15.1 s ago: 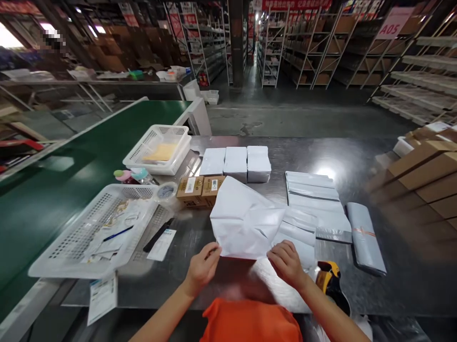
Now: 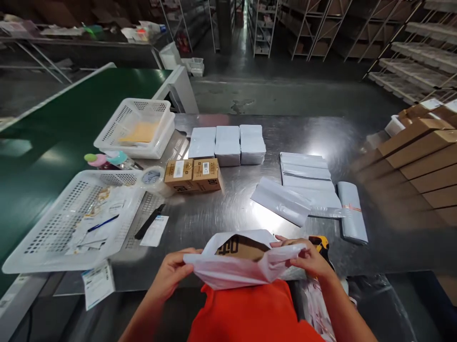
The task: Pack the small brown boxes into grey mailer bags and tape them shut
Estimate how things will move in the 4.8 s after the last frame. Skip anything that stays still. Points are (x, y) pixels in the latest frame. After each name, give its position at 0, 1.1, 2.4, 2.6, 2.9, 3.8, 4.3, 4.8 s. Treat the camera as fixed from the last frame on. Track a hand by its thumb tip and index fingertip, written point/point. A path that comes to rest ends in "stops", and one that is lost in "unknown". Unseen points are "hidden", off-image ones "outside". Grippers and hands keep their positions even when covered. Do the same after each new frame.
grey mailer bag: (239, 264) (239, 262) (224, 264) (221, 265) (223, 263) (232, 261) (246, 259) (239, 264)
left hand: (195, 265)/(200, 268) (199, 247)/(199, 255) (202, 249)/(203, 252) (200, 251)/(196, 256) (201, 250)/(202, 254) (202, 252)/(204, 255) (200, 255)/(201, 262) (198, 264)/(192, 261)
right hand: (289, 264)/(284, 261) (283, 237)/(282, 239) (192, 237)/(200, 241) (196, 254)/(201, 246) (198, 243)/(202, 246) (200, 248)/(197, 253) unknown

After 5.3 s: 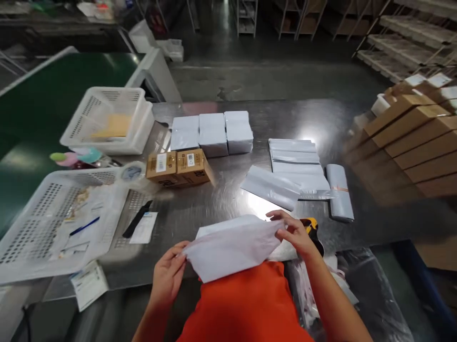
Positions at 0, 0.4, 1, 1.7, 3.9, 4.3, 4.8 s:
grey mailer bag: (232, 247) (231, 248) (232, 249) (232, 250) (232, 244) (233, 245) (234, 216)
left hand: (187, 251)/(183, 254) (182, 247)/(183, 253) (176, 251)/(182, 257) (173, 259)/(179, 266) (214, 237)/(214, 236) (196, 234)/(196, 235) (230, 230)/(225, 194)
right hand: (277, 231)/(272, 230) (278, 224)/(273, 226) (283, 223)/(279, 232) (288, 233)/(280, 239) (255, 221)/(256, 234) (267, 223)/(270, 222) (243, 225)/(250, 202)

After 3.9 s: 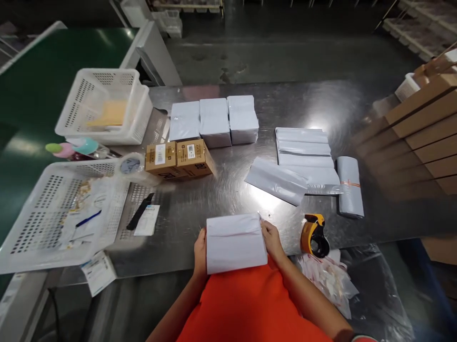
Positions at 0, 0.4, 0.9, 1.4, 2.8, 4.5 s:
grey mailer bag: (236, 242) (236, 244) (238, 214) (228, 233) (240, 237) hidden
yellow and black tape dispenser: (314, 237) (314, 237) (314, 237) (314, 237) (257, 207) (270, 223)
left hand: (217, 236)/(217, 233) (198, 232)/(198, 232) (233, 229)/(228, 190) (236, 196)/(234, 195) (248, 206)/(247, 208) unknown
right hand: (259, 220)/(261, 233) (273, 222)/(275, 221) (247, 225)/(254, 199) (246, 195)/(239, 201) (262, 206)/(261, 199) (274, 218)/(271, 212)

